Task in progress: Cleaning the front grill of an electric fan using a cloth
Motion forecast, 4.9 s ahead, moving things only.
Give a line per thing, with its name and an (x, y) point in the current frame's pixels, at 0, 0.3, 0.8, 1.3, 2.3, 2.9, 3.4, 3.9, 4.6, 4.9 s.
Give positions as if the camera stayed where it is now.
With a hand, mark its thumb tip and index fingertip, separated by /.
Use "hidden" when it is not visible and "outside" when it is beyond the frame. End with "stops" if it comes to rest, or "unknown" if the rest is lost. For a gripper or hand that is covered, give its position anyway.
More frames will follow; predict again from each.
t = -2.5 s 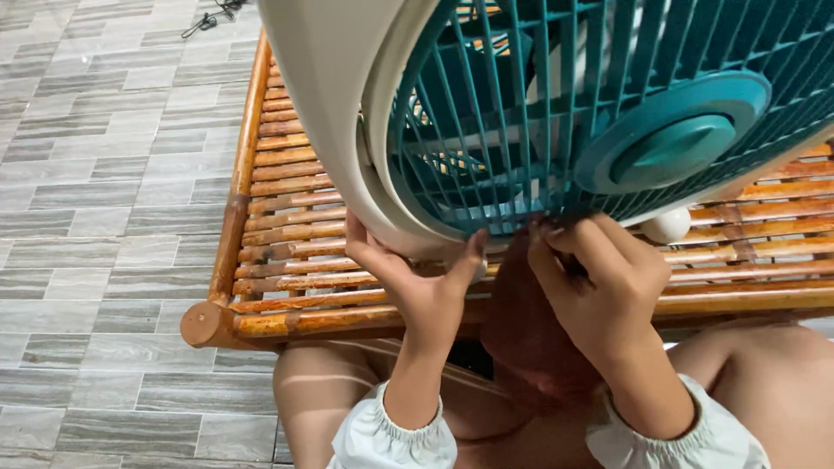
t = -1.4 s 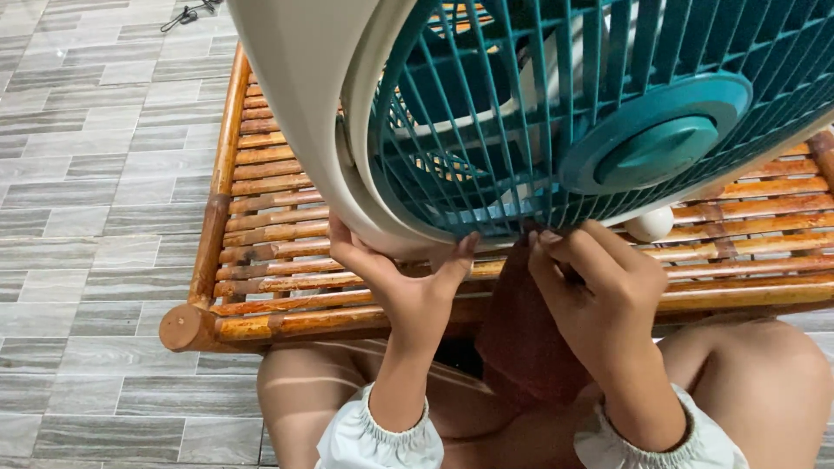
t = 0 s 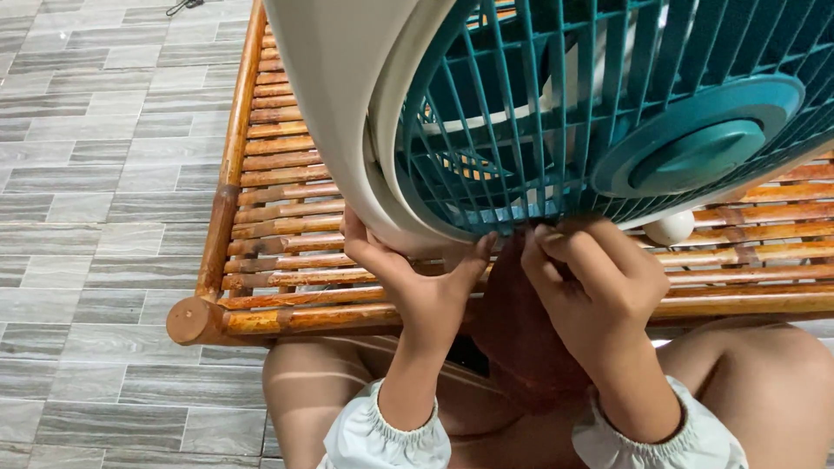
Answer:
right hand: (542, 228)/(553, 251) (535, 224)/(546, 238) (536, 235)/(545, 250) (540, 230)/(549, 249) (544, 232)/(553, 251) (531, 248)/(543, 259) (529, 238)/(539, 251) (523, 234)/(536, 250) (530, 244)/(541, 255) (526, 248)/(535, 257)

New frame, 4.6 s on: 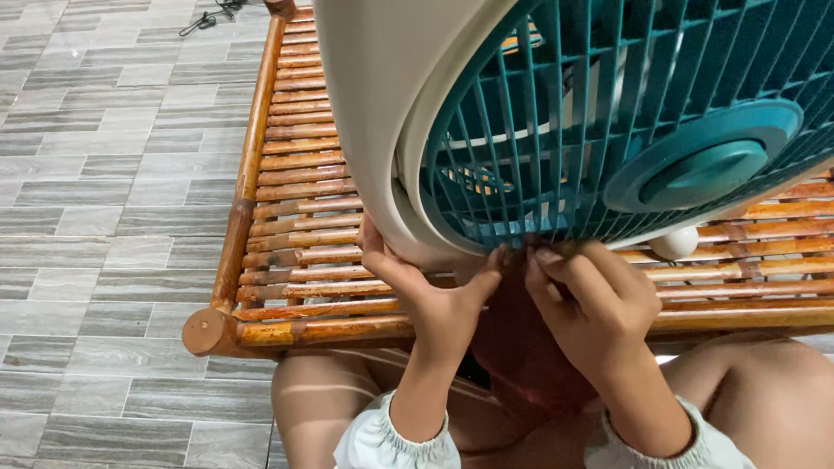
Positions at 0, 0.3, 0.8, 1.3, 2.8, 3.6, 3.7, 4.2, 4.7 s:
left hand: (502, 256)/(374, 214) (502, 253)/(375, 213) (503, 252)/(372, 213) (499, 251)/(373, 215) (503, 248)/(374, 215) (493, 249)/(372, 212) (497, 250)/(373, 213) (478, 252)/(376, 211) (474, 247)/(374, 213)
right hand: (539, 255)/(550, 265) (535, 259)/(544, 268) (537, 255)/(547, 264) (540, 241)/(553, 256) (525, 262)/(536, 273) (520, 249)/(537, 260) (520, 260)/(532, 267) (539, 261)/(549, 271) (539, 252)/(551, 261)

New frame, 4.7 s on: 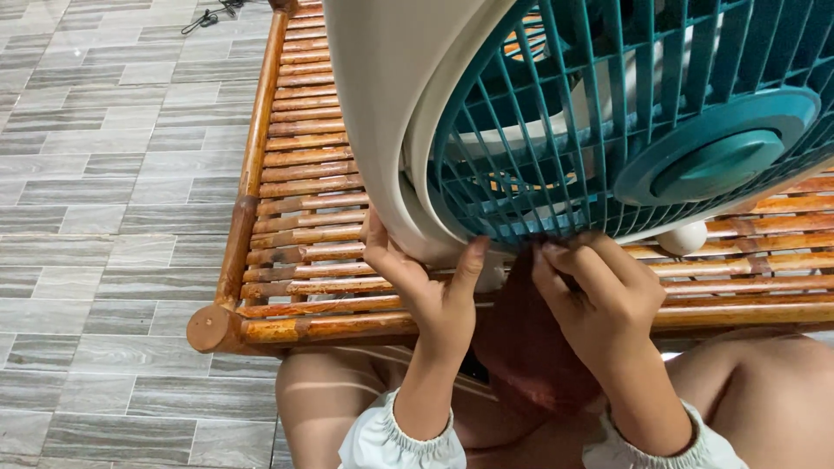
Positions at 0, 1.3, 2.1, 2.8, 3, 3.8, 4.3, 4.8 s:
left hand: (480, 242)/(380, 208) (477, 245)/(380, 205) (481, 243)/(385, 206) (482, 237)/(379, 210) (489, 241)/(387, 214) (488, 242)/(387, 211) (498, 229)/(367, 203) (499, 228)/(381, 202)
right hand: (545, 248)/(557, 257) (552, 272)/(563, 282) (533, 246)/(541, 251) (530, 243)/(542, 251) (536, 255)/(550, 266) (545, 259)/(554, 261) (537, 248)/(548, 266) (536, 233)/(539, 255)

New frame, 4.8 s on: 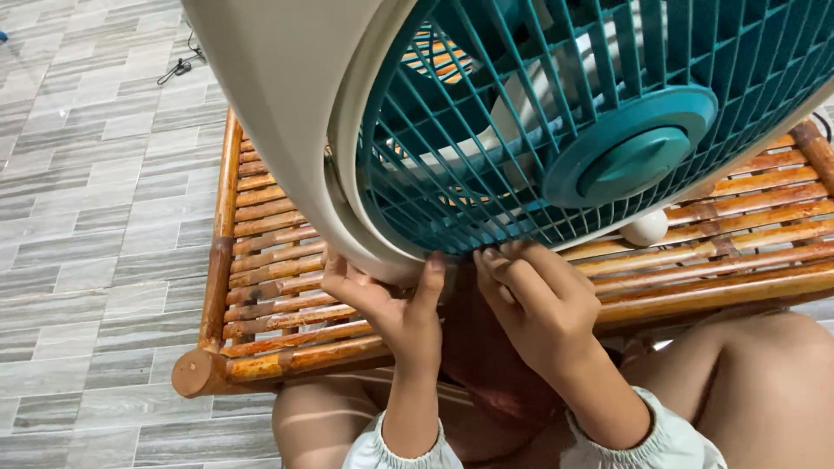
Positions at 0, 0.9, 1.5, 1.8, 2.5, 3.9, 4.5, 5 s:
dark red cloth: (487, 345) (479, 345) (472, 345) (475, 344) (473, 351) (522, 351) (527, 343) (515, 335)
right hand: (483, 249)/(488, 270) (479, 262)/(489, 280) (468, 257)/(474, 274) (473, 260)/(481, 273) (468, 269)/(480, 294) (517, 280)/(531, 279) (528, 282)/(541, 281) (510, 260)/(527, 270)

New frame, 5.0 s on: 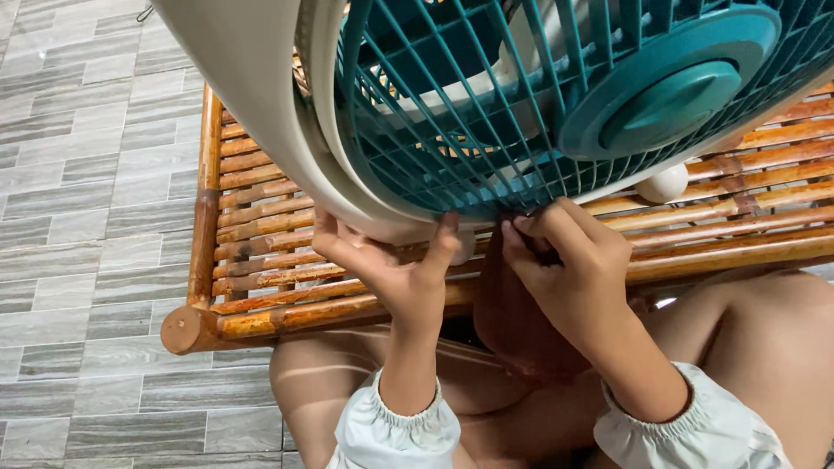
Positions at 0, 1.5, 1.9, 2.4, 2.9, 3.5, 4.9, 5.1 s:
dark red cloth: (516, 307) (485, 305) (486, 310) (489, 309) (505, 319) (508, 318) (515, 316) (515, 320)
right hand: (512, 227)/(531, 238) (494, 210)/(503, 220) (508, 220)/(515, 236) (511, 225)/(517, 233) (524, 245)/(535, 252) (521, 241)/(533, 245) (529, 222)/(541, 240) (513, 239)/(529, 251)

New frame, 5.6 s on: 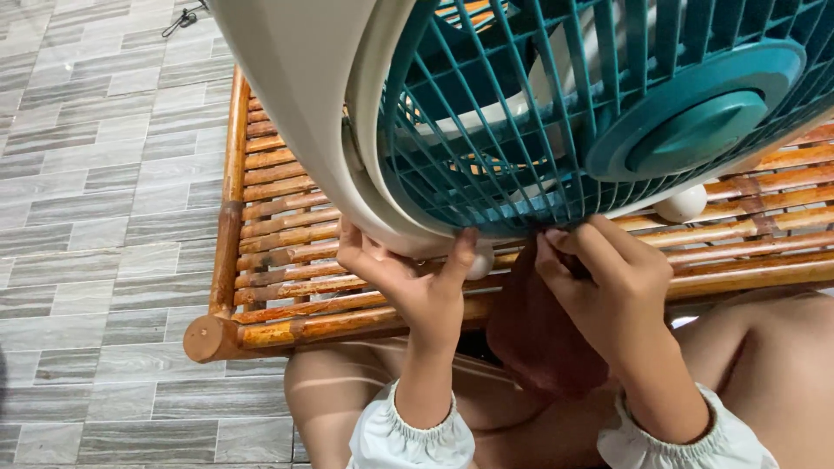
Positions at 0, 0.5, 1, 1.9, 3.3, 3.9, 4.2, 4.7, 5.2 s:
right hand: (550, 237)/(563, 247) (544, 238)/(553, 244) (542, 234)/(552, 243) (545, 242)/(557, 236) (551, 237)/(573, 234) (553, 240)/(569, 250) (549, 237)/(560, 237) (555, 232)/(565, 236) (571, 245)/(591, 260)

